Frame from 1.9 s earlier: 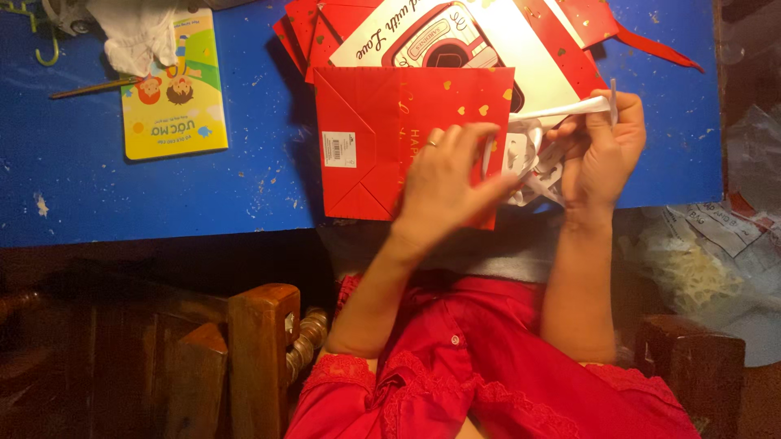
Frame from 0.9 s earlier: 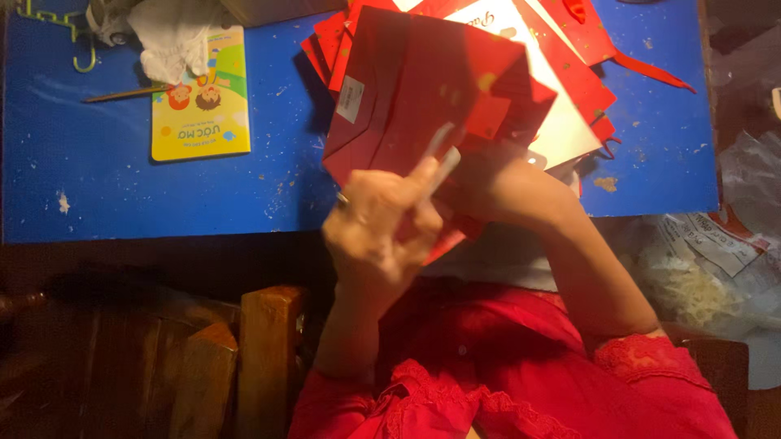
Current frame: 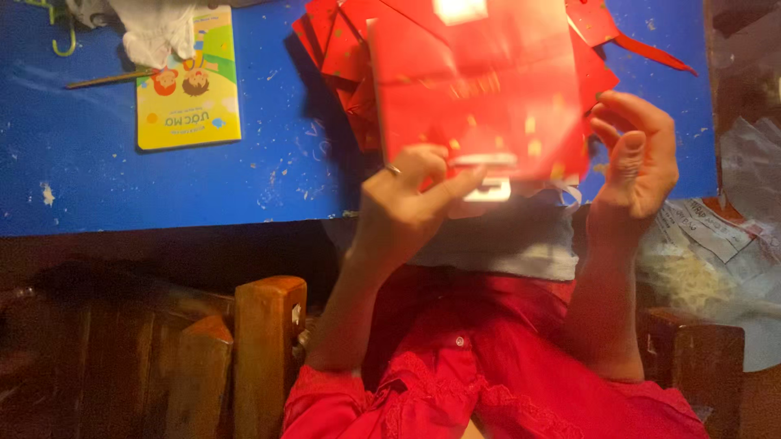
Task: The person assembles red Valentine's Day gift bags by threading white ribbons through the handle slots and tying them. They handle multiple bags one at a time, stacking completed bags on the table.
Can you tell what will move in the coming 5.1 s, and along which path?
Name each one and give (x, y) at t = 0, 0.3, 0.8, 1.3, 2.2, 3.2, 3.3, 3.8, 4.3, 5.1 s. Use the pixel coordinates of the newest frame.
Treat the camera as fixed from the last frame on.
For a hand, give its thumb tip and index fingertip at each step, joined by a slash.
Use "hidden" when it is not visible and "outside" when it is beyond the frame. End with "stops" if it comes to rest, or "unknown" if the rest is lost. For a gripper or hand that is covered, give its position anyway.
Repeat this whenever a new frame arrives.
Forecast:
red HAPPY gift bag with gold hearts: (476, 88) (516, 116) (459, 126) (465, 86) (435, 113) stops
white 'with Love' gift bag: (461, 55) (461, 55) (433, 33) (369, 21) (482, 122) stops
stack of folded red gift bags: hidden hidden hidden hidden hidden (605, 212) (597, 231) (488, 223) (480, 190) (473, 186)
left hand: (469, 191)/(478, 168) (439, 193)/(423, 157) (429, 199)/(377, 143) (446, 189)/(387, 135) (437, 225)/(420, 159) (436, 232)/(409, 195) (438, 234)/(415, 203) (440, 244)/(393, 181) (457, 222)/(425, 170) (449, 241)/(452, 231)
right hand: (627, 133)/(606, 107) (570, 145)/(580, 122) (503, 165)/(522, 117) (545, 67)/(564, 16) (573, 121)/(580, 88) (747, 156)/outside (683, 209)/(776, 181) (541, 247)/(585, 179) (553, 217)/(578, 164) (530, 230)/(519, 231)

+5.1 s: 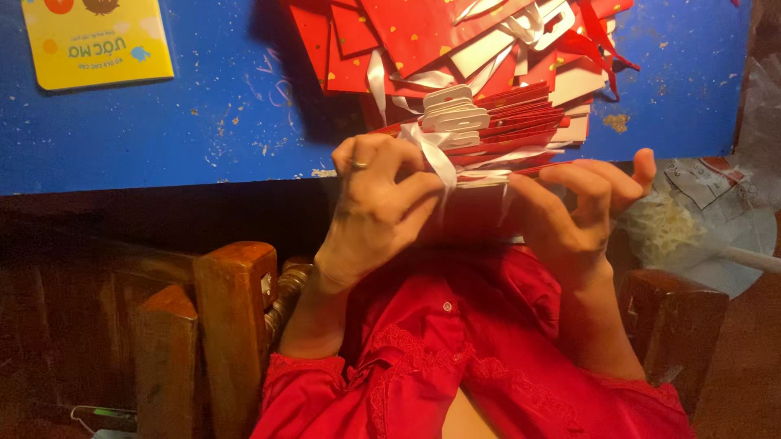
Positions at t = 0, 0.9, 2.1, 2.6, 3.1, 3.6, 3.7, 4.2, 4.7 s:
red gift bag with white ribbon: (476, 207) (508, 208) (489, 253) (503, 264) (500, 271) (511, 326) (511, 324) (510, 333) (511, 332)
red gift bag with white ribbon: hidden hidden (473, 188) (460, 194) (483, 211) (470, 236) (470, 236) (472, 253) (477, 253)
left hand: (433, 196)/(438, 186) (469, 184)/(458, 181) (447, 283)/(450, 268) (455, 270)/(470, 249) (461, 260)/(458, 253) (467, 313)/(456, 309) (463, 313)/(453, 310) (459, 317)/(452, 314) (455, 317)/(450, 312)
right hand: (524, 182)/(512, 183) (517, 275)/(499, 252) (534, 265)/(515, 243) (539, 204)/(528, 175) (528, 266)/(520, 231) (506, 271)/(479, 240) (524, 264)/(497, 238) (519, 248)/(514, 228) (567, 220)/(562, 209)

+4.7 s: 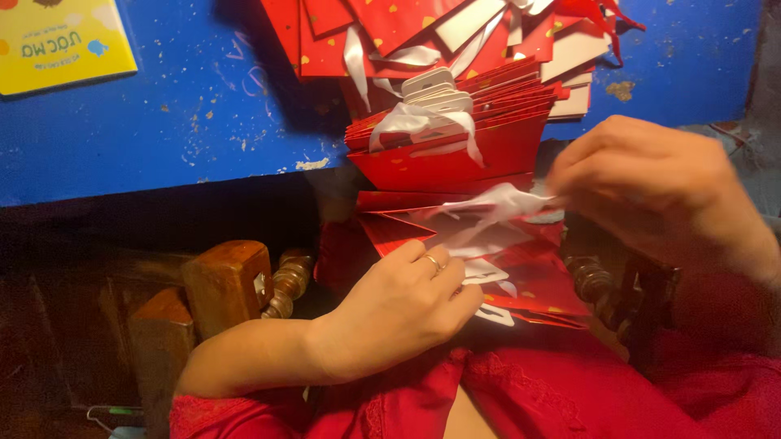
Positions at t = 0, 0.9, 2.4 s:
red gift bag with white ribbon: (510, 316) (510, 315) (462, 242)
red gift bag with white ribbon: (470, 238) (465, 232) (457, 211)
left hand: (451, 303)/(446, 298) (446, 304)/(443, 295) (427, 232)/(431, 225)
right hand: (566, 196)/(561, 184) (476, 251)/(460, 225) (487, 220)/(478, 185)

